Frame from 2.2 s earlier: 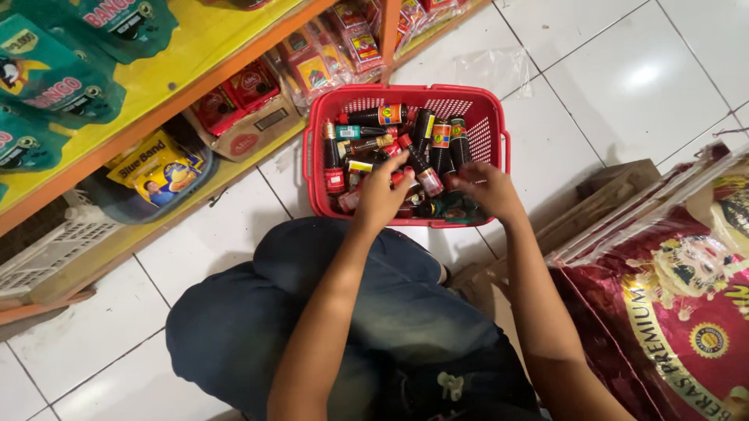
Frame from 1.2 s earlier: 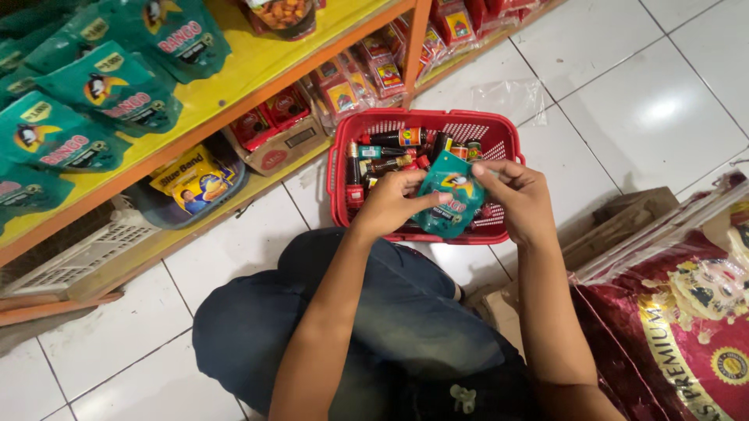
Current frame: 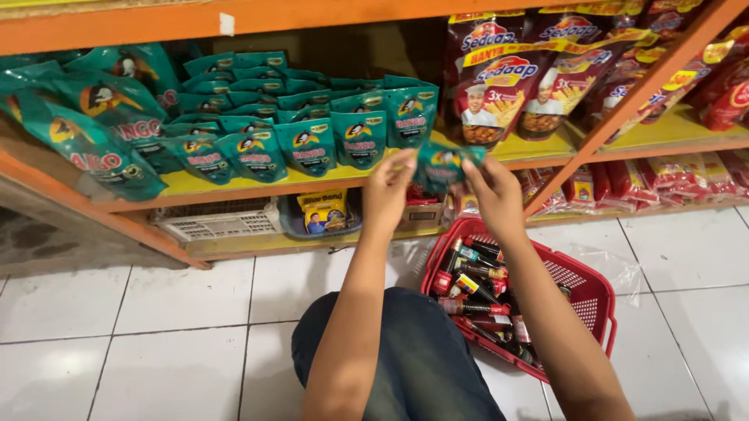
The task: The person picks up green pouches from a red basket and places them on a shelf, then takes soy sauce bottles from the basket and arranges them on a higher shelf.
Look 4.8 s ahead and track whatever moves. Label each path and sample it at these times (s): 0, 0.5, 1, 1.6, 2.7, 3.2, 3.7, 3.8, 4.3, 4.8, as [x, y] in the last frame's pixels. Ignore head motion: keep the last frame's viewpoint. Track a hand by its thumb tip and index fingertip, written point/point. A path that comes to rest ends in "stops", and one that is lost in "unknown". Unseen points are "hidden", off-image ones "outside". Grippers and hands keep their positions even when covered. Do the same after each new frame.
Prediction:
green Bango pouch: [447, 167] [404, 131] [414, 127] stops
red plastic basket: [521, 298] [521, 298] [521, 298] [521, 298] [521, 294] [523, 291] [540, 289] [532, 288] [528, 284] [524, 289]
left hand: [415, 167]/[414, 157] [371, 165]/[361, 150] [375, 167]/[369, 150] [412, 178]/[413, 164] [444, 243]/[437, 234] [473, 240]/[468, 227] [471, 250]/[469, 220] [473, 250]/[476, 222] [451, 259]/[460, 227] [443, 261]/[451, 230]
right hand: [467, 165]/[462, 166] [408, 156]/[424, 142] [417, 159]/[432, 141] [471, 211]/[492, 183] [618, 325]/[621, 327] [613, 303]/[612, 298] [613, 324]/[642, 314] [585, 319]/[605, 302] [511, 305]/[517, 278] [513, 311]/[518, 282]

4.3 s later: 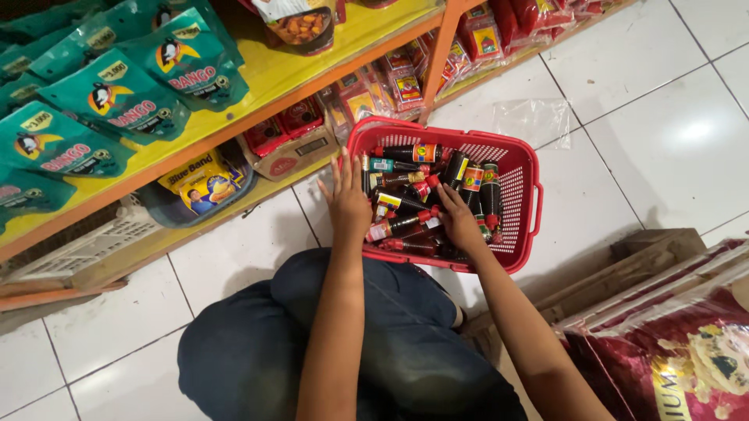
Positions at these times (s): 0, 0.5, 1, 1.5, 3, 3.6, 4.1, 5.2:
red plastic basket: [442, 195] [421, 196] stops
orange-label soy sauce bottle: [469, 187] [469, 187] [472, 182] [470, 185] [383, 198] [381, 195] [202, 224] hidden
orange-label soy sauce bottle: [412, 153] [412, 153] [412, 153] [412, 153] [407, 164] [407, 180] [249, 173] outside
left hand: [360, 194]/[355, 155] [356, 195]/[352, 158] [393, 193]/[395, 165] [422, 199]/[423, 180] [372, 168]/[382, 169] [394, 169]/[393, 163] [240, 263]/[212, 204] unknown
right hand: [440, 215]/[438, 185] [443, 221]/[439, 190] [471, 208]/[455, 178] [468, 201]/[456, 189] [415, 168]/[424, 153] [416, 195]/[411, 181] [286, 249]/[281, 168] outside

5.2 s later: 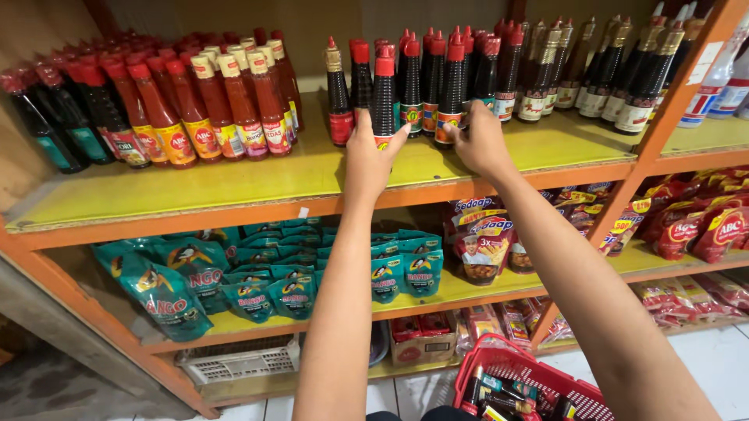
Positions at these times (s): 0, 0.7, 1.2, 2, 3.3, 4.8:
orange-label soy sauce bottle: [384, 105] [387, 101] [390, 99] [391, 97] [393, 94] [492, 96]
orange-label soy sauce bottle: [452, 96] [448, 96] [446, 93] [465, 79] stops
left hand: [407, 125]/[378, 104] [408, 124]/[389, 111] [410, 125]/[390, 114] [411, 125]/[392, 115] [414, 124]/[392, 110] [403, 125]/[406, 110]
right hand: [447, 126]/[464, 111] [443, 126]/[458, 120] [441, 122]/[459, 114] [440, 118]/[455, 112] [438, 115]/[447, 116] [455, 136]/[480, 114]

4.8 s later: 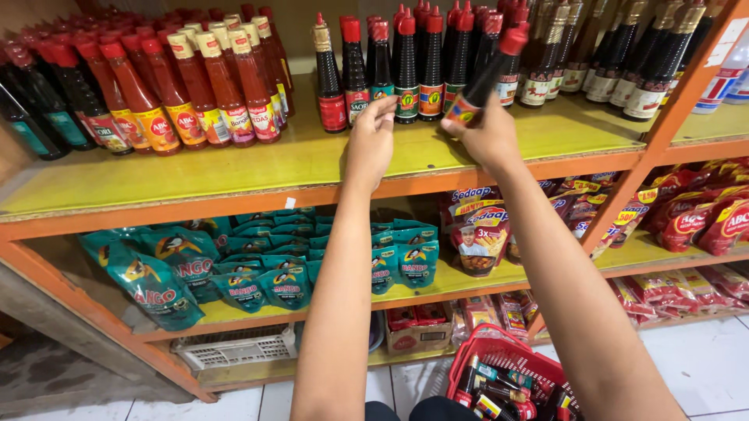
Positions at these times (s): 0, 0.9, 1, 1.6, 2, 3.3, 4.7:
orange-label soy sauce bottle: [482, 84] [439, 76] [439, 75] [483, 96] [483, 96] [483, 96] hidden
green-label soy sauce bottle: [406, 72] [406, 72] [406, 72] [406, 72] [406, 72] [406, 72] [425, 102]
left hand: [391, 112]/[395, 96] [400, 113]/[400, 97] [400, 112]/[401, 98] [445, 155]/[454, 142] [563, 375]/[563, 360] [447, 126]/[452, 96] [442, 132]/[420, 110]
right hand: [447, 124]/[474, 101] [423, 127]/[448, 111] [424, 128]/[449, 110] [497, 180]/[510, 170] [565, 403]/[563, 392] [516, 163]/[518, 133] [431, 75]/[438, 29]

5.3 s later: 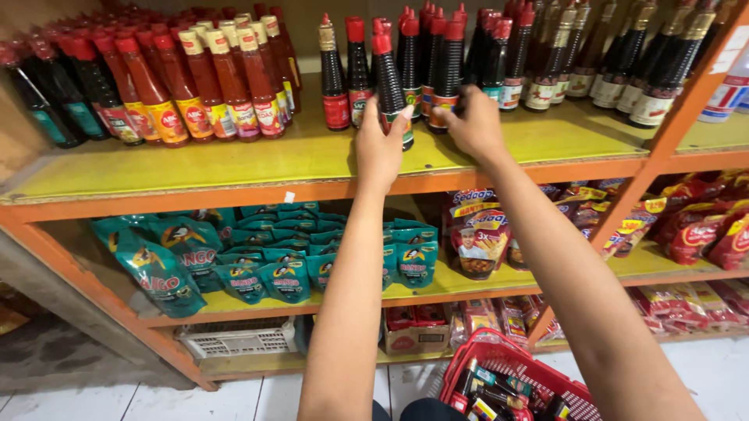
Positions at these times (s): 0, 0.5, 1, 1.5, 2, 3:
orange-label soy sauce bottle: [446, 82] [441, 80] [441, 83] [441, 83] [441, 83] [427, 96]
green-label soy sauce bottle: [392, 94] [406, 87] [412, 87] [407, 80] [408, 86] [341, 108]
left hand: [409, 108]/[388, 94] [416, 111]/[401, 95] [418, 116]/[406, 100] [415, 111]/[398, 94] [417, 114]/[401, 97] [362, 124]/[341, 110]
right hand: [435, 112]/[454, 93] [433, 121]/[452, 109] [465, 111]/[465, 85] [465, 56]/outside [472, 57]/[476, 27] [413, 111]/[443, 96]

